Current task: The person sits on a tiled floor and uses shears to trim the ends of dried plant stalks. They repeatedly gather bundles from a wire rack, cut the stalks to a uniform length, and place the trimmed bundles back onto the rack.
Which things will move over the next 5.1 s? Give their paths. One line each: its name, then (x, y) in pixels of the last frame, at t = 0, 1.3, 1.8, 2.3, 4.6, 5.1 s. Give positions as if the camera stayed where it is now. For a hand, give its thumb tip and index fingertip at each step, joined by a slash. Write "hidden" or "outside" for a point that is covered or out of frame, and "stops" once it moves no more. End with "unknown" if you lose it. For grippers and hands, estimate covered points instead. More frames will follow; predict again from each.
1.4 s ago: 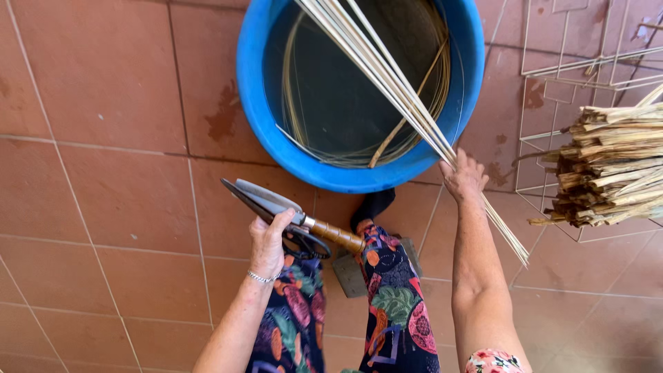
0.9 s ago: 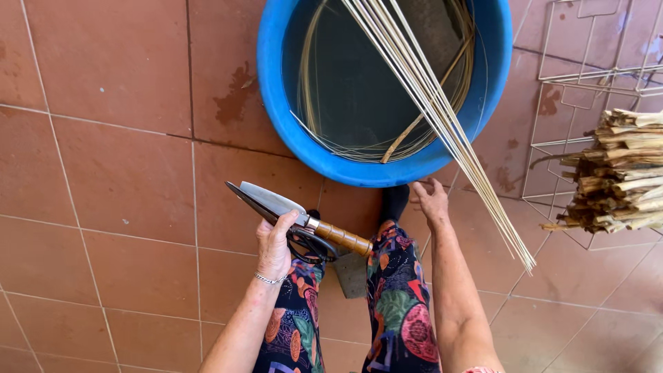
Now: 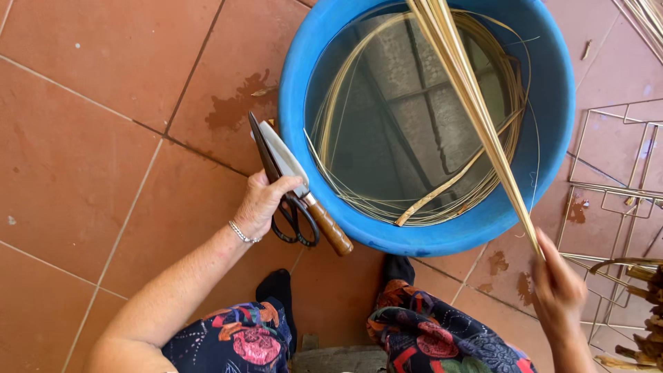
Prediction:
black-handled shears: (280, 184) (192, 237) (203, 248) (207, 237) outside (212, 160)
wooden-handled knife: (306, 194) (220, 260) (235, 271) (249, 283) outside (232, 146)
bunch of long pale reeds: (471, 98) (487, 292) (444, 234) (236, 322) (214, 181) (363, 150)
left hand: (296, 181)/(298, 180) (221, 220)/(222, 211) (233, 229)/(232, 226) (229, 240)/(243, 198) outside (203, 137)/(210, 132)
right hand: (536, 260)/(542, 236) (571, 358)/(578, 338) (490, 275)/(503, 253) (383, 253)/(368, 240) (448, 23)/(433, 12) (509, 154)/(512, 149)

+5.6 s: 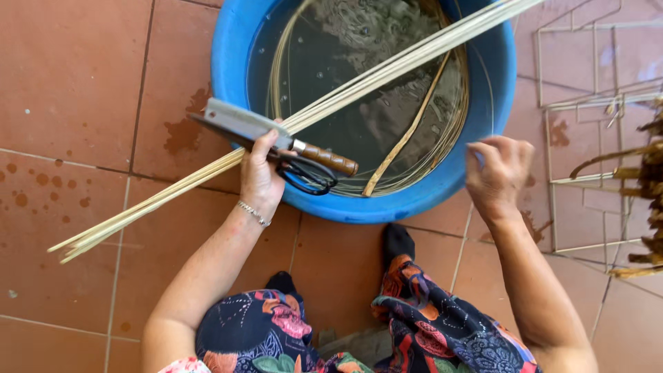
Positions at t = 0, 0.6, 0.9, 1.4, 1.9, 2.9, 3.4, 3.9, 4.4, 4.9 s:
black-handled shears: (269, 153) (268, 168) (231, 206) (233, 207) (242, 315) stops
wooden-handled knife: (285, 140) (289, 160) (245, 198) (242, 206) (242, 221) (241, 261) stops
bunch of long pale reeds: (321, 109) (374, 102) (386, 169) stops
single flat tan stalk: (410, 126) (448, 132) (422, 116) (381, 135) (337, 151) (466, 64) (537, 101) (599, 57) outside hidden
left hand: (272, 134)/(277, 126) (284, 143)/(286, 140) (254, 192)/(247, 191) (251, 198)/(237, 188) (365, 88)/(373, 87) (405, 99)/(400, 115) (383, 151)/(379, 152) (334, 149)/(341, 116) (287, 171)/(294, 137) (271, 176)/(275, 160)
right hand: (465, 155)/(468, 148) (410, 157)/(408, 156) (398, 121)/(400, 110) (399, 101)/(397, 86) (364, 73)/(354, 64) outside outside outside outside outside

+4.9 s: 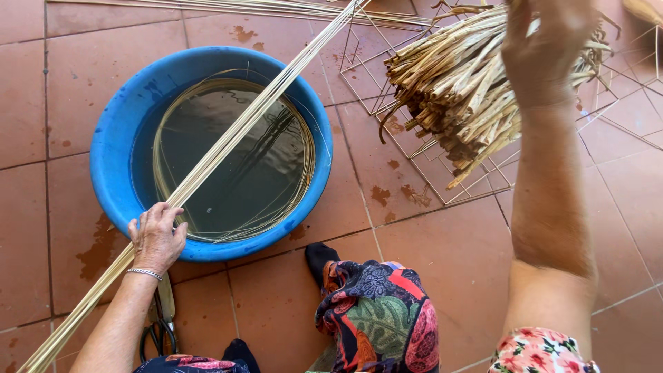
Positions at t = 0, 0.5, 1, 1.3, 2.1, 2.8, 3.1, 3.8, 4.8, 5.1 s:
blue plastic basin: (211, 153) (211, 153) (211, 153) (197, 140) (206, 130) (182, 86) (170, 57) (172, 64) (188, 121) (188, 121)
white wire rack: (445, 124) (445, 124) (445, 124) (445, 124) (445, 124) (445, 124) (445, 124) (445, 124) (462, 181) (441, 211)
large bundle of dried stalks: (482, 83) (482, 83) (482, 83) (482, 83) (482, 83) (482, 83) (482, 83) (482, 83) (461, 119) (446, 134)
left hand: (184, 228)/(180, 212) (203, 241)/(203, 233) (286, 223)/(296, 228) (279, 222)/(296, 220) (284, 222)/(301, 222) (241, 185)/(257, 189) (215, 151)/(231, 155) (192, 141)/(205, 148) (256, 175)/(258, 171) (267, 176)/(270, 175)
right hand: outside (487, 61)/(487, 52) (558, 161)/(573, 160) (551, 165)/(570, 162) (344, 217)/(351, 188) (290, 173)/(299, 150) (265, 142)/(276, 119) (275, 164)/(271, 150) (425, 206)/(453, 202) (358, 214)/(360, 206)

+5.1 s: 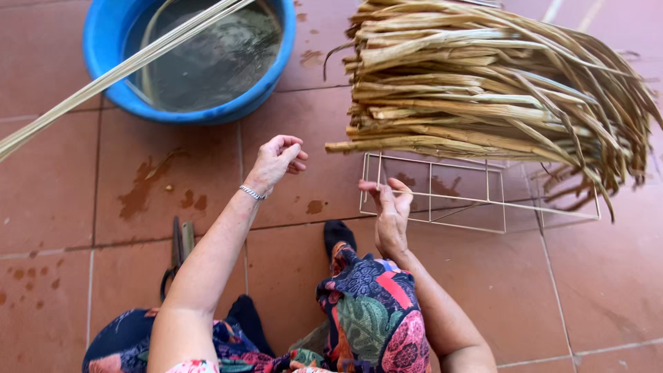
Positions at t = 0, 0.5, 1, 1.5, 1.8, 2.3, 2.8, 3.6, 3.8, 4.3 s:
black-handled shears: (175, 254) (184, 241) (204, 217) (158, 196) (208, 169) (456, 198) (507, 245) (515, 258) (538, 263) (486, 274)
white wire rack: (477, 181) (398, 183) (390, 171) (372, 181) (386, 181) stops
large bundle of dried stalks: (487, 88) (410, 117) (382, 104) (437, 131) (429, 122) stops
left hand: (298, 145)/(301, 144) (201, 206)/(198, 204) (223, 239)/(206, 238) (160, 215)/(163, 216) (196, 208)/(208, 202) (403, 210)/(403, 213) (471, 273)/(474, 267) (466, 261)/(470, 255) (462, 218)/(470, 213) (462, 171)/(463, 167)
right hand: (387, 187)/(390, 180) (338, 153)/(326, 139) (327, 138)/(321, 125) (297, 204)/(289, 201) (303, 204)/(304, 175) (410, 218)/(445, 194) (466, 258)/(503, 230) (484, 285)/(491, 256) (492, 287)/(515, 258) (439, 280)/(468, 268)

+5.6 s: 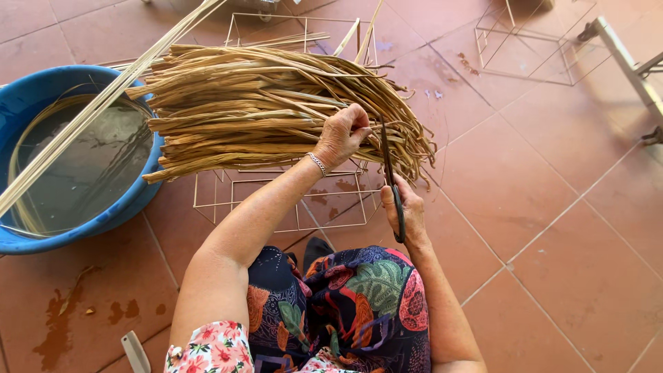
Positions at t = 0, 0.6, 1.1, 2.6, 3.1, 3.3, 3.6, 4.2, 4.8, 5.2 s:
black-handled shears: (392, 184) (525, 199) (517, 185) (397, 179) (398, 173) (430, 171) (422, 180) (386, 177) (407, 172) (391, 166)
left hand: (369, 130)/(362, 123) (355, 115)/(357, 115) (353, 124)/(359, 116) (366, 118)/(363, 116) (370, 121)/(368, 119) (358, 118)/(356, 113) (342, 127)/(340, 120) (360, 121)/(355, 122) (340, 89)/(338, 79) (350, 98)/(347, 94)
right hand: (382, 186)/(388, 173) (530, 198)/(511, 190) (523, 194)/(501, 174) (390, 185)/(387, 176) (396, 178)/(386, 170) (429, 175)/(410, 168) (416, 186)/(413, 172) (378, 183)/(384, 166) (401, 178)/(398, 169) (384, 169)/(390, 154)

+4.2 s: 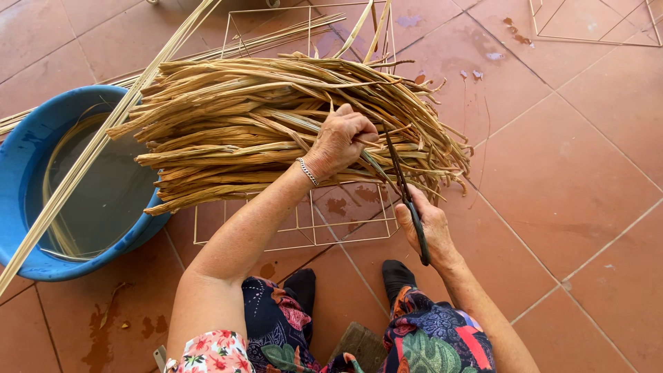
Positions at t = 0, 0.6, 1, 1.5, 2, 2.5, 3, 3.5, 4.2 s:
black-handled shears: (406, 197) (431, 190) (411, 185) (421, 179) (414, 205) (414, 190) (424, 197) (419, 202) (439, 183)
left hand: (374, 136)/(368, 137) (351, 99)/(348, 88) (361, 109)/(357, 106) (365, 119)/(362, 119) (366, 110)/(368, 110) (373, 121)/(372, 119) (366, 98)/(371, 92) (375, 96)/(368, 95) (385, 122)/(375, 120)
right hand: (396, 206)/(405, 183) (423, 200)/(421, 185) (402, 191)/(410, 169) (410, 186)/(409, 175) (403, 214)/(411, 195) (404, 198)/(409, 182) (412, 206)/(418, 191) (406, 212)/(421, 189) (428, 189)/(423, 177)

